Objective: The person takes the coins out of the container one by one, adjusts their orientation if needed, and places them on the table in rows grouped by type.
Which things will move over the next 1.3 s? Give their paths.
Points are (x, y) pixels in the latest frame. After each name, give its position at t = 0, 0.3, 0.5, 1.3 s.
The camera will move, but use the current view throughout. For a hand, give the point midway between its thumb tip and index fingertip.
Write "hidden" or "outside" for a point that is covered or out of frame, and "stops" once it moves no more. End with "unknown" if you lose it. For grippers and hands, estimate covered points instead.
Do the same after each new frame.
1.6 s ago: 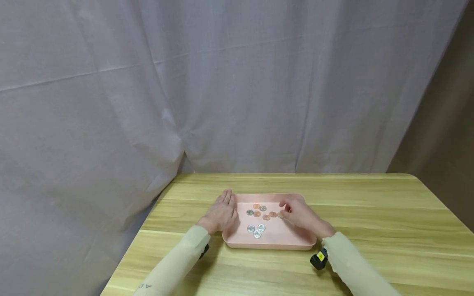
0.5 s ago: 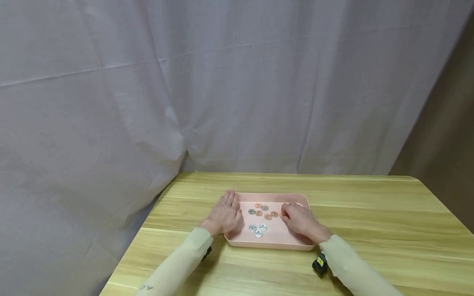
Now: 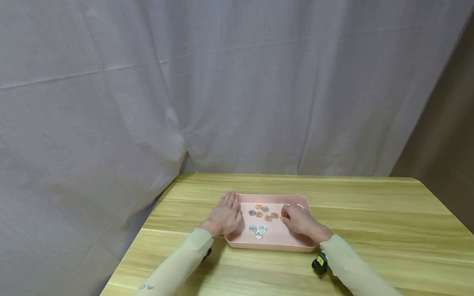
copper coin: (283, 217) (284, 217) (284, 217) (298, 206)
right hand: (290, 217) (291, 217) (291, 217) (304, 206)

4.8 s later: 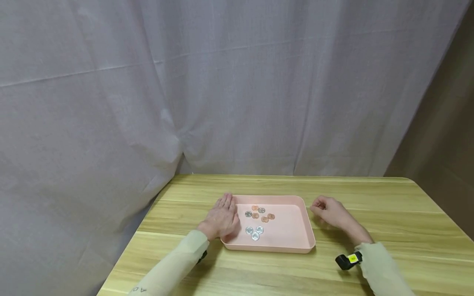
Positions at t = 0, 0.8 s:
right hand: (318, 208) (298, 208)

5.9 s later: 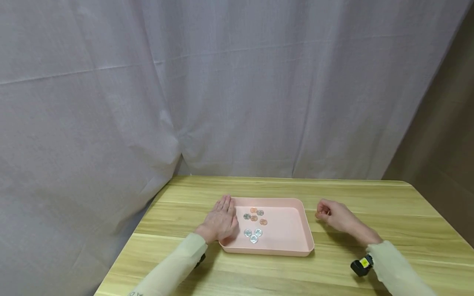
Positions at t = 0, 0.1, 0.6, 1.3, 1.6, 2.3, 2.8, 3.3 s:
copper coin: (318, 214) (322, 214) (333, 216) (335, 216) (335, 218) (334, 218) hidden hidden
right hand: (324, 213) (327, 214) (341, 214) (343, 215) (343, 215) (339, 211) (326, 205) (312, 204)

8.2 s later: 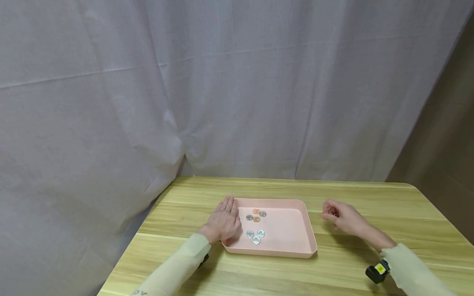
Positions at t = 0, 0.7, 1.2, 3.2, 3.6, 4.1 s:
copper coin: (326, 214) (348, 217) (350, 220) hidden hidden (350, 220)
right hand: (330, 214) (353, 217) (357, 218) (312, 202) (296, 202) (281, 206)

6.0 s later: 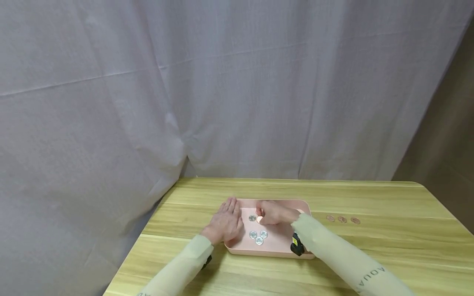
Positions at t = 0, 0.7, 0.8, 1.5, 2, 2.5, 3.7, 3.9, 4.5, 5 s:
copper coin: (260, 220) (268, 216) (272, 216) (297, 209) (313, 208) (329, 208) (362, 215) (365, 219) stops
right hand: (268, 219) (277, 216) (280, 215) (305, 209) (321, 207) (335, 208) (369, 215) (374, 218) (376, 220) (379, 215)

